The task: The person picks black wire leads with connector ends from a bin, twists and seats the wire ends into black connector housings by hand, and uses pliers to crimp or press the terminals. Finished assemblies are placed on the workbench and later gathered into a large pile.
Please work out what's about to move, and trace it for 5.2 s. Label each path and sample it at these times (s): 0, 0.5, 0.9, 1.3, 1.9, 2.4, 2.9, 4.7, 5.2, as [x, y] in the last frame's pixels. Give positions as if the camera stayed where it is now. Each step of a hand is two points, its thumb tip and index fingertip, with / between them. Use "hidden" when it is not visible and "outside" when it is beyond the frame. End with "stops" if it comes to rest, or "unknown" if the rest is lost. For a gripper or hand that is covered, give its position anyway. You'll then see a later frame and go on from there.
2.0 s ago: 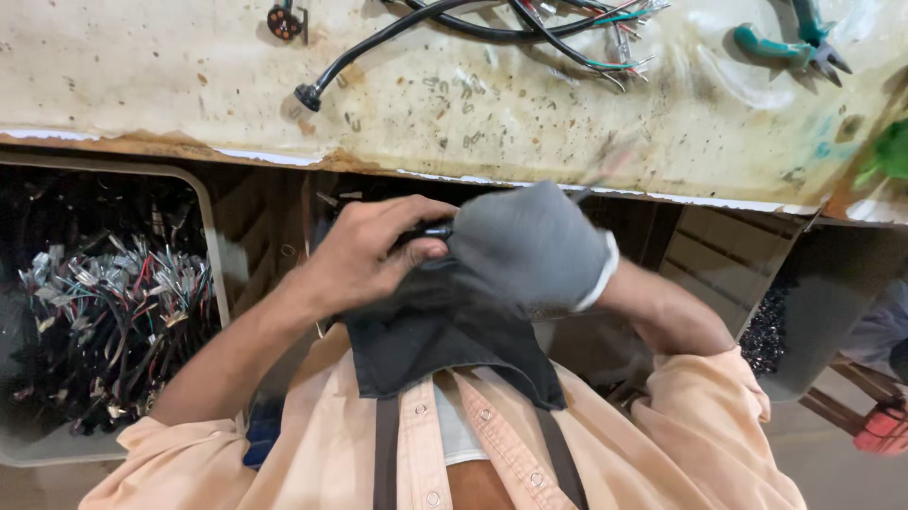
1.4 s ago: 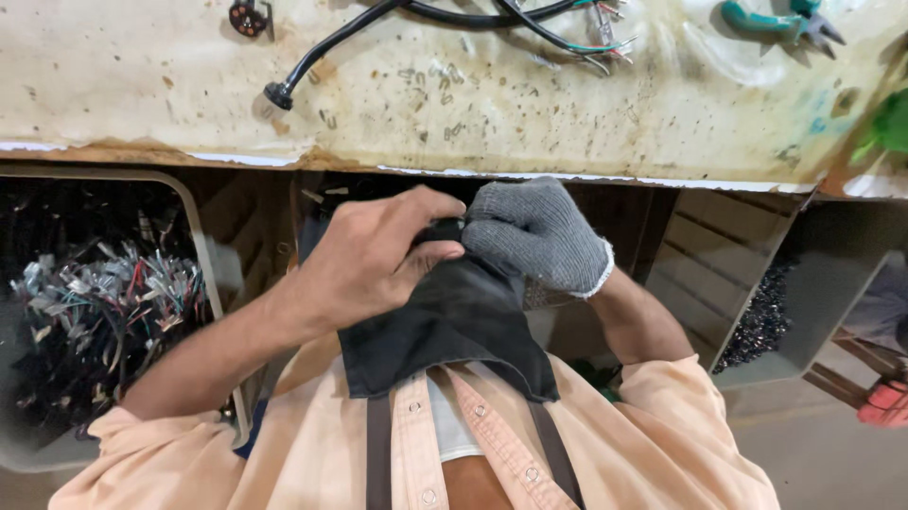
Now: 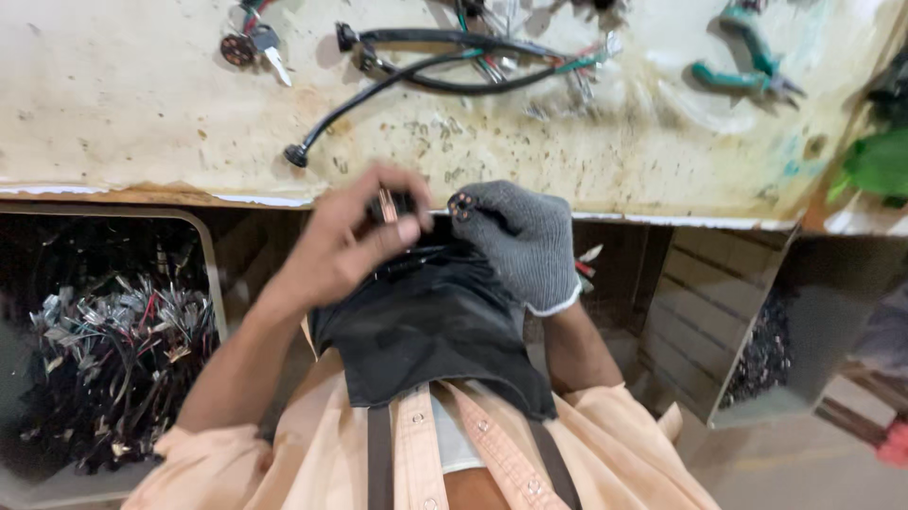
black wire lead: [518, 234] [511, 241] [562, 223] [533, 245] hidden hidden hidden hidden hidden
black switch housing: [393, 207] [393, 242] [416, 260] [427, 272] hidden hidden hidden hidden hidden
round switch with key: [244, 48] [244, 48] [244, 48] [244, 48] [244, 48] [266, 22] [219, 41] hidden hidden
left hand: [423, 230]/[419, 198] [420, 272]/[417, 212] [428, 281]/[432, 234] [445, 300]/[445, 251] [403, 158]/[393, 140] outside outside [416, 304]/[416, 284] unknown
right hand: [469, 208]/[466, 190] [454, 247]/[456, 238] [456, 275]/[471, 266] [458, 289]/[479, 279] unknown

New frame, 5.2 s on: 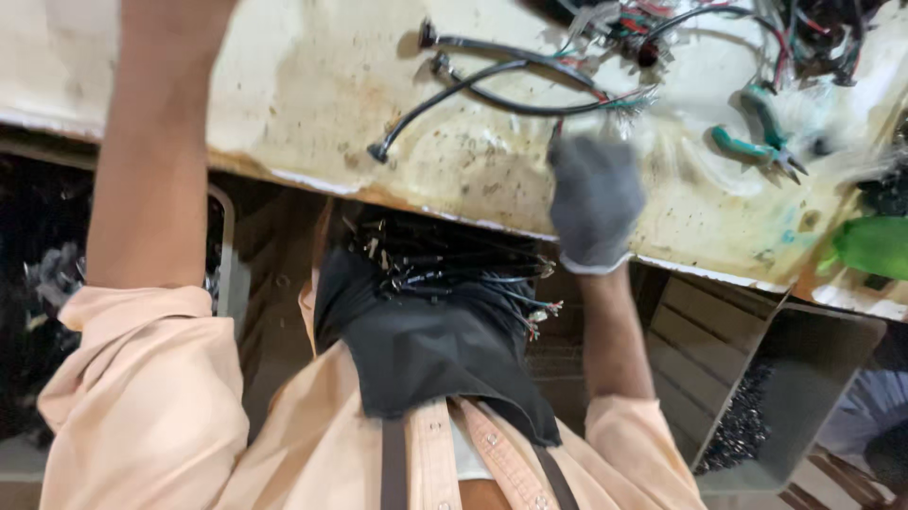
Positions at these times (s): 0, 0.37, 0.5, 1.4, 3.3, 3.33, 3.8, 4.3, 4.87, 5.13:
black wire lead: [562, 135] [653, 173] [640, 140] [535, 178] hidden hidden hidden hidden hidden hidden
curved black wire lead: [465, 82] [465, 82] [465, 82] [465, 82] [576, 238] [572, 234] [532, 279] [541, 289] hidden hidden
black switch housing: hidden hidden hidden hidden [230, 41] [230, 41] [436, 253] [457, 288] hidden hidden
black wire lead: [518, 54] [518, 54] [518, 54] [518, 54] [518, 54] [518, 54] [518, 54] [518, 54] [518, 54] [577, 140]
black wire lead: [532, 111] [532, 111] [532, 111] [532, 111] [532, 111] [532, 111] [532, 111] [532, 111] [532, 111] [588, 155]
right hand: [567, 143]/[565, 138] [559, 208]/[560, 198] [557, 192]/[558, 173] [493, 264]/[498, 252] [511, 188]/[516, 181] [515, 186]/[519, 181] [475, 270]/[480, 262] [481, 308]/[495, 304] [429, 96]/[438, 54] [482, 163]/[476, 121]

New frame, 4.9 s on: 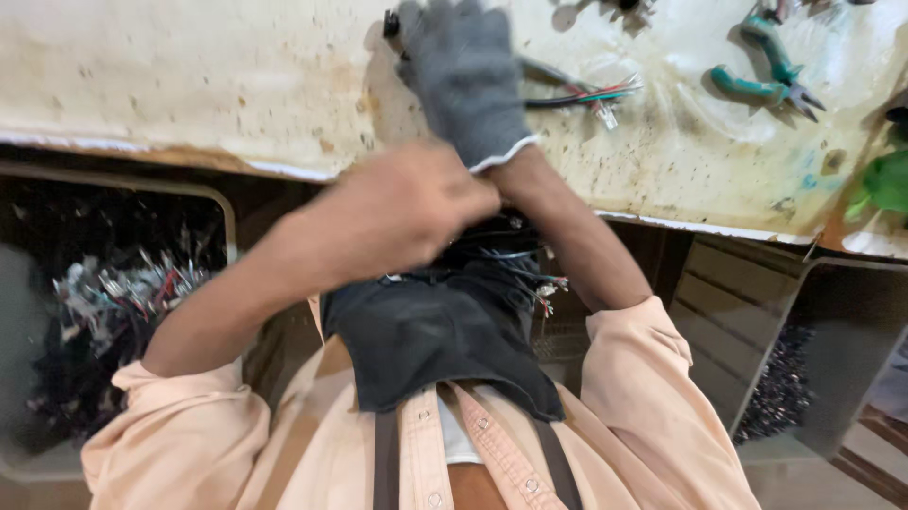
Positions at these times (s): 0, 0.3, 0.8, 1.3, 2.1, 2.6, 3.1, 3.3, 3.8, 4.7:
black wire lead: [528, 67] [563, 87] [599, 89] [404, 105] [379, 115] [379, 115] [379, 115] [379, 115] [541, 149] [487, 285]
black wire lead: [536, 103] [569, 103] [595, 109] [608, 201] [550, 273] [545, 294] [536, 336] hidden hidden hidden
black switch housing: hidden hidden outside outside [454, 186] [456, 243] [455, 306] [431, 290] hidden hidden
black switch housing: hidden hidden hidden hidden hidden hidden hidden hidden [213, 8] [439, 211]
right hand: [394, 57]/[395, 9] [464, 128]/[450, 81] [489, 105]/[484, 54] [662, 153]/[695, 114] [546, 195]/[531, 193] [485, 244]/[480, 251] [473, 314]/[472, 320] [435, 222]/[443, 198] [522, 118]/[521, 102] [484, 224]/[477, 247]

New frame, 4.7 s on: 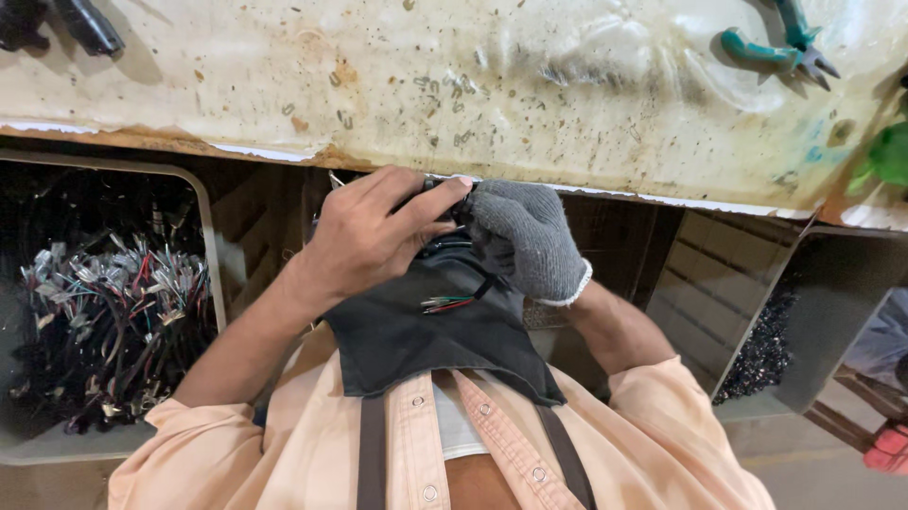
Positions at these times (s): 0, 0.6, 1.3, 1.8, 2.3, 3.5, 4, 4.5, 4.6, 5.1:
black wire lead: [487, 276] [519, 263] hidden hidden hidden hidden hidden hidden hidden hidden
black wire lead: hidden hidden hidden hidden outside [588, 228] [492, 251] hidden hidden hidden
black switch housing: hidden hidden hidden hidden hidden [426, 231] [431, 267] hidden hidden hidden
bundle of black wire leads: outside outside outside outside outside hidden hidden outside [474, 39] [536, 29]
black switch housing: hidden hidden hidden hidden hidden hidden hidden outside outside [222, 4]
left hand: [447, 228]/[462, 181] [449, 234]/[453, 188] [511, 327]/[554, 318] [524, 509]/[552, 487] outside [440, 256]/[452, 212] [429, 282]/[439, 266] [183, 7]/outside [237, 11]/outside [236, 37]/[189, 23]
right hand: [482, 208]/[474, 232] [470, 239]/[466, 210] unknown

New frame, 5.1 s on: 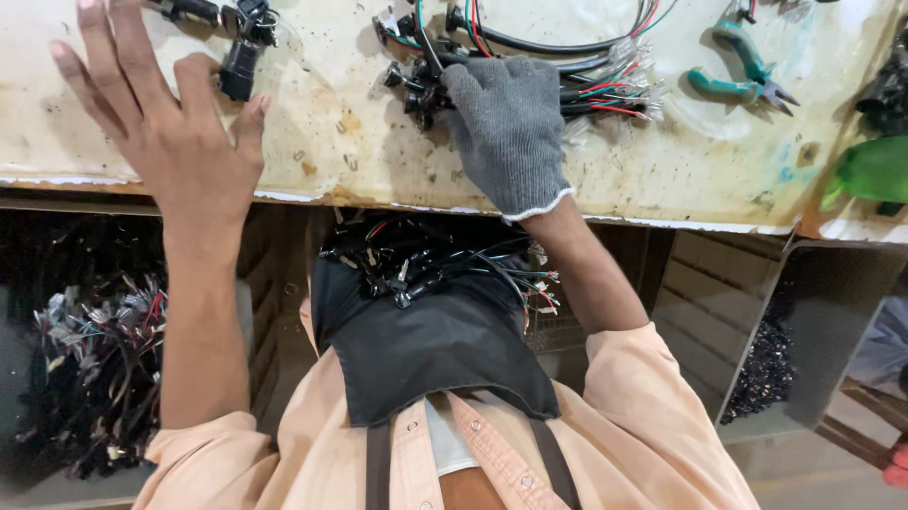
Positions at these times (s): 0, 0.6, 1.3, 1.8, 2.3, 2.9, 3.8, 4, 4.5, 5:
black switch housing: [241, 64] [362, 190] [372, 229] [393, 243] [425, 263] [446, 311] hidden hidden hidden hidden
black wire lead: hidden hidden [487, 235] [565, 262] [545, 259] [516, 311] hidden hidden hidden hidden
black switch housing with keys: [191, 9] [191, 9] [191, 9] [191, 9] [191, 9] [191, 9] [191, 9] [191, 9] [338, 184] [437, 240]
black wire lead: hidden hidden hidden hidden hidden hidden [620, 65] [494, 71] [492, 82] [519, 103]
left hand: [254, 92]/[211, 80] [378, 210]/[374, 180] [389, 239]/[391, 206] [415, 259]/[408, 222] [440, 281]/[437, 241] [453, 335]/[459, 305] [178, 75]/[170, 4] [167, 98]/[136, 48] [316, 204]/[322, 159] [452, 252]/[460, 218]
right hand: [452, 105]/[450, 68] [459, 98]/[461, 68] [450, 252]/[420, 207] [432, 259]/[436, 237] [452, 279]/[466, 269] [465, 326]/[470, 320] [606, 32]/outside [525, 174]/[529, 143] [504, 158]/[528, 137] [525, 163]/[540, 141]

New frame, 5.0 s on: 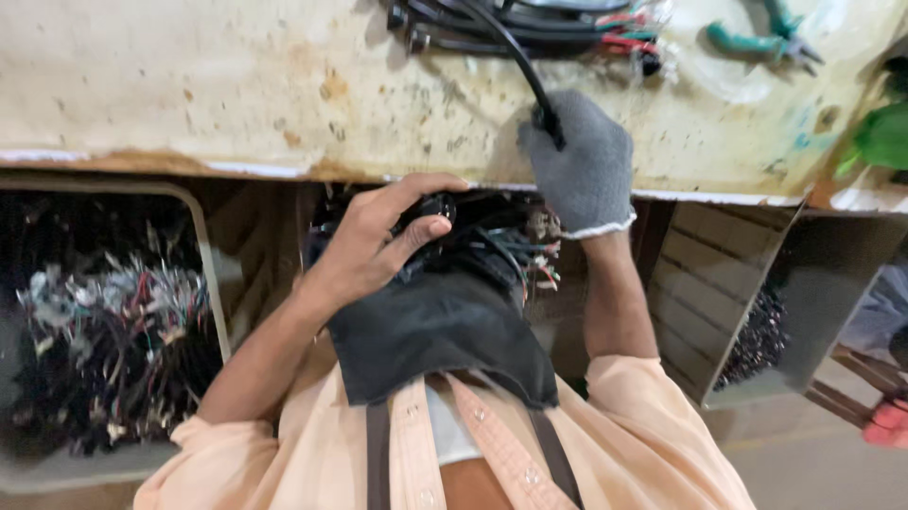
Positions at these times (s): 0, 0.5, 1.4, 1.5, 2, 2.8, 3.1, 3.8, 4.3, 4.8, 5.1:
black switch housing with keys: [428, 215] [402, 223] [410, 234] [418, 240] [427, 241] [289, 91] [285, 96] [293, 92] [303, 110] [444, 228] [431, 230]
black wire lead: [518, 60] [360, 192] [444, 121] [438, 109] [469, 120] [325, 329] hidden hidden hidden hidden hidden
black wire lead: hidden hidden hidden hidden hidden outside outside [545, 14] [536, 32] [487, 88] [461, 100]
left hand: [446, 227]/[453, 189] [428, 218]/[445, 216] [433, 224]/[446, 217] [435, 233]/[443, 219] [447, 233]/[455, 219] [306, 85]/[290, 57] [302, 87]/[280, 59] [310, 84]/[290, 59] [314, 102]/[300, 87] [459, 233]/[469, 210] [444, 241]/[447, 211]
right hand: [524, 127]/[540, 103] [455, 227]/[444, 204] [451, 242]/[454, 219] [452, 242]/[455, 220] [472, 245]/[470, 222] [429, 286]/[406, 294] outside unknown

